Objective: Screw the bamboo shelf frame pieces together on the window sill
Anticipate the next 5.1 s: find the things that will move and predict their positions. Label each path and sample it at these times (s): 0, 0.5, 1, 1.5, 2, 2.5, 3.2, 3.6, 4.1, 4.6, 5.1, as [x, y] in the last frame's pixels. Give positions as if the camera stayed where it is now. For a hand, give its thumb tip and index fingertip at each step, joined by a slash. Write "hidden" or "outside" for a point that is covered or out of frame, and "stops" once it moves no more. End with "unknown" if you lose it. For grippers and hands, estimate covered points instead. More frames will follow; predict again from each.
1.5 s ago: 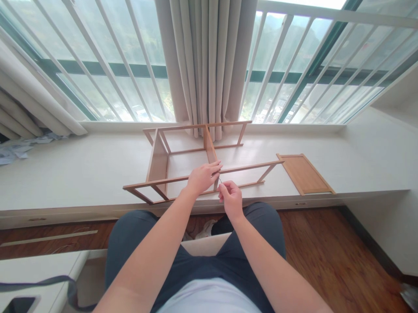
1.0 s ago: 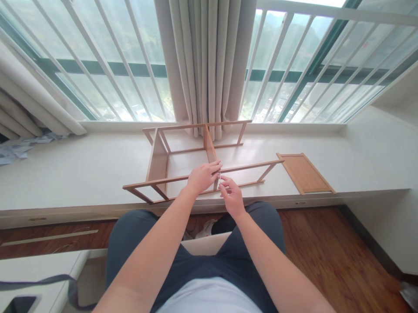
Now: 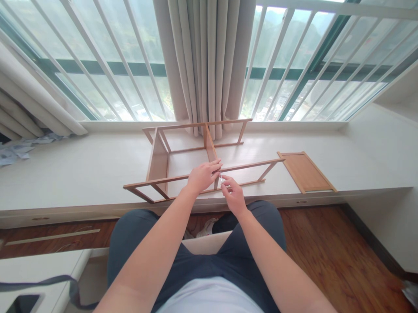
small metal hex key: [221, 177] [222, 179] [222, 178] [221, 178] [221, 178] [222, 177] [222, 177] [222, 177] [230, 172] [227, 168] [226, 169]
right hand: [223, 185]/[221, 188] [224, 185]/[220, 184] [224, 186]/[220, 186] [223, 184]/[218, 184] [223, 180]/[226, 188] [223, 181]/[226, 188] [223, 179]/[224, 186] [223, 179]/[224, 188] [231, 178]/[230, 185] [228, 172]/[226, 178] [227, 170]/[225, 176]

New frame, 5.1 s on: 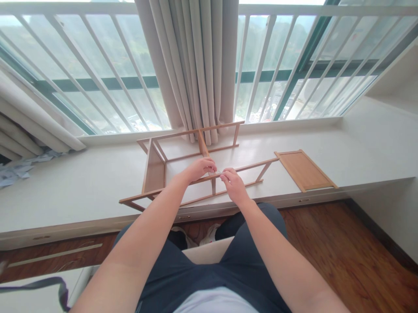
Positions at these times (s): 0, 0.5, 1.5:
bamboo shelf frame: [206, 159] [204, 157] [194, 163]
left hand: [215, 170]/[216, 173] [212, 171]/[215, 173] [181, 186]/[180, 187]
right hand: [223, 175]/[221, 182] [228, 177]/[225, 181] [230, 204]/[230, 209]

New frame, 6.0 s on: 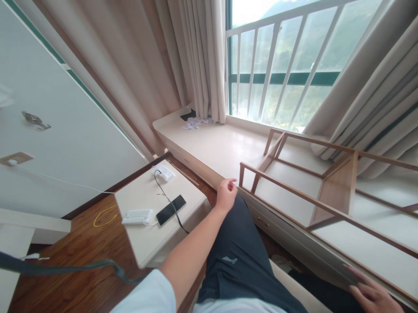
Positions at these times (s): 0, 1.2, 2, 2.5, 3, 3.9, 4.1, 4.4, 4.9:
small screw: [234, 183] [315, 240] [317, 239] hidden hidden [313, 230] [313, 230] [312, 228] [314, 230]
left hand: [234, 187]/[236, 182] [317, 238]/[311, 223] [317, 232]/[309, 228] outside outside [323, 217]/[314, 218] [321, 217]/[313, 218] [323, 219]/[314, 221] [322, 220]/[313, 222]

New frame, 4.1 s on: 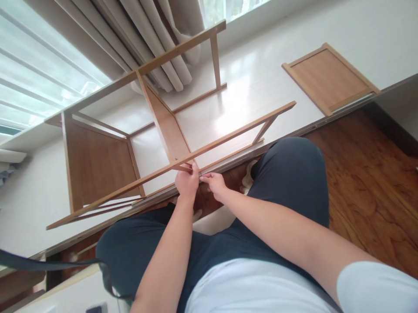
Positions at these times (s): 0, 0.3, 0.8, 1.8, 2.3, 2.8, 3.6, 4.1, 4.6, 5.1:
left hand: [193, 165]/[194, 169] [194, 166]/[196, 170] [195, 168]/[196, 171] [199, 171]/[192, 175] [197, 185]/[196, 191] [210, 188]/[212, 195] [205, 183]/[206, 184] stops
right hand: [199, 177]/[203, 178] [198, 177]/[202, 178] [199, 175]/[203, 178] [200, 174]/[204, 178] [206, 170]/[206, 177] [207, 180]/[208, 185] [205, 188]/[203, 190] [206, 186]/[209, 188] stops

